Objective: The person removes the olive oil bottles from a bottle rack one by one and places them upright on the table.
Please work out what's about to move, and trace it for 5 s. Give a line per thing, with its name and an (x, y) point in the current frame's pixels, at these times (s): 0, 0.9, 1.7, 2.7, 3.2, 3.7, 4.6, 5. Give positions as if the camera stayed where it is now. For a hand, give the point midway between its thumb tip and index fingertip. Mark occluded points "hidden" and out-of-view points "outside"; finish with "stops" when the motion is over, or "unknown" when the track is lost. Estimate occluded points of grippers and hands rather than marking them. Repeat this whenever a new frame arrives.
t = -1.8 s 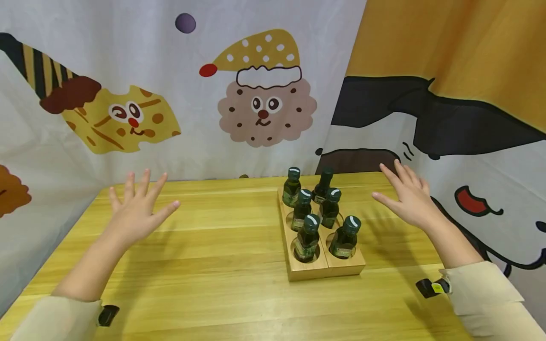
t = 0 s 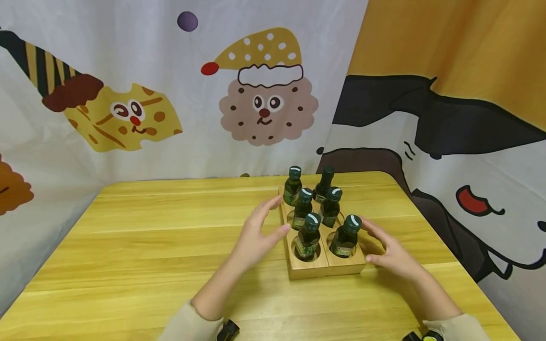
small dark green olive oil bottle: (308, 237) (309, 238) (309, 238) (301, 216) (280, 197) (269, 187) (263, 186) (263, 191)
left hand: (288, 210) (315, 218) (318, 220) (309, 194) (285, 173) (273, 163) (265, 165) (264, 172)

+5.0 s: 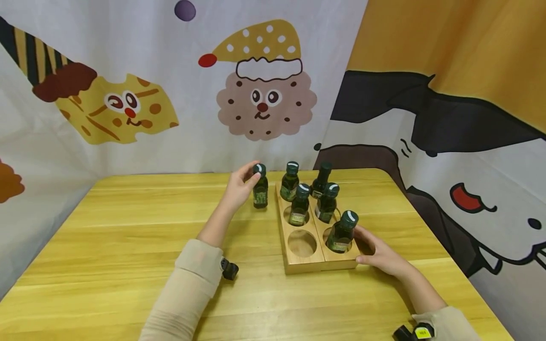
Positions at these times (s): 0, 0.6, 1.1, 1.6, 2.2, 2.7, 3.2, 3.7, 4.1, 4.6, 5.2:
small dark green olive oil bottle: (299, 206) (299, 206) (299, 206) (299, 206) (299, 206) (300, 206) (302, 205) (297, 195) (280, 185) (255, 184) (233, 178)
left hand: (262, 168) (259, 170) (259, 169) (264, 161) (304, 184) (308, 188) (310, 186) (305, 171) (286, 160) (259, 158) (234, 151)

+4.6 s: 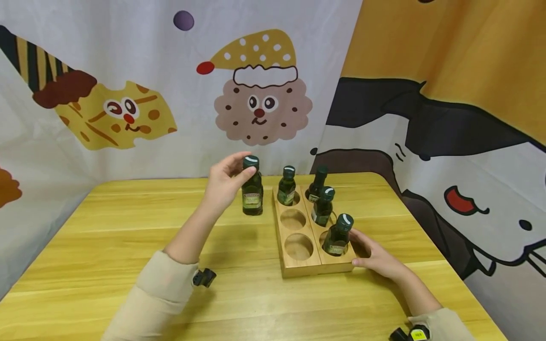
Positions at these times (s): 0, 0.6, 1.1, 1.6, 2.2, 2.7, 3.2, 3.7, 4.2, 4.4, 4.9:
small dark green olive oil bottle: (252, 187) (230, 181) (229, 182) (230, 191) (232, 195) stops
left hand: (255, 162) (231, 155) (229, 160) (229, 170) (231, 176) (230, 170) (264, 166) (322, 198) (348, 217) stops

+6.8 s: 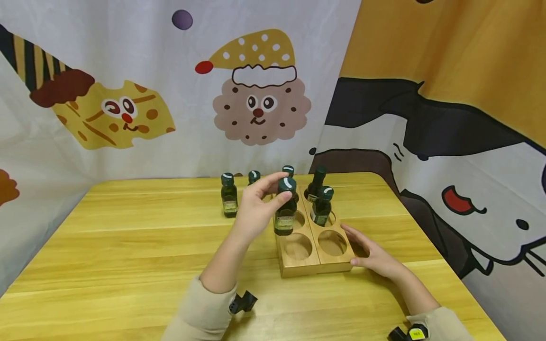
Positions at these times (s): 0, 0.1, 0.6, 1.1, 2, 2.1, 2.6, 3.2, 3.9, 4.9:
small dark green olive oil bottle: (286, 207) (273, 205) (243, 194) (216, 186) (195, 182) (195, 182) (199, 188) (202, 195) (204, 198) (203, 201)
left hand: (292, 185) (280, 180) (244, 168) (213, 160) (190, 156) (190, 156) (194, 163) (198, 173) (199, 177) (228, 159)

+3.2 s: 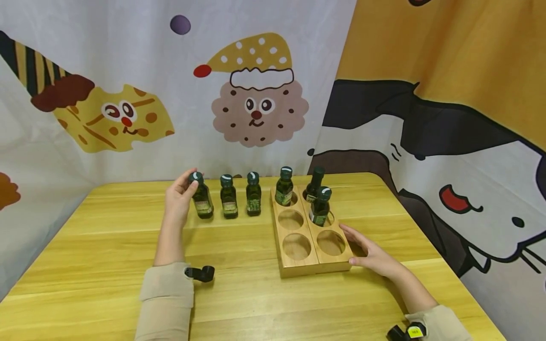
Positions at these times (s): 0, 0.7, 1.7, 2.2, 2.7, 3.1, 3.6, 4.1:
left hand: (197, 174) (198, 178) (226, 160) (295, 183) (324, 191) (330, 191) (332, 191) (332, 184)

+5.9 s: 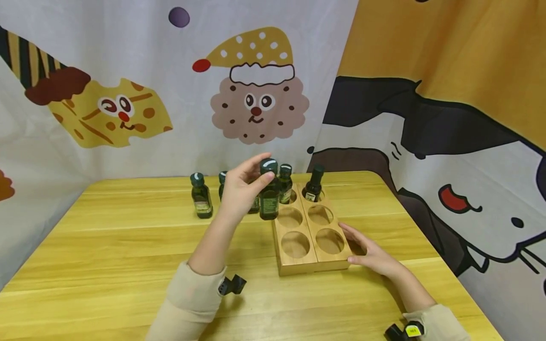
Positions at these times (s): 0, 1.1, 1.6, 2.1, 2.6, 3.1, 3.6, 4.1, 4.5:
small dark green olive oil bottle: (269, 190) (254, 205) (253, 211) (254, 214) stops
left hand: (274, 163) (258, 183) (258, 191) (258, 196) (258, 196) (260, 187) (284, 177) (315, 174) (321, 167)

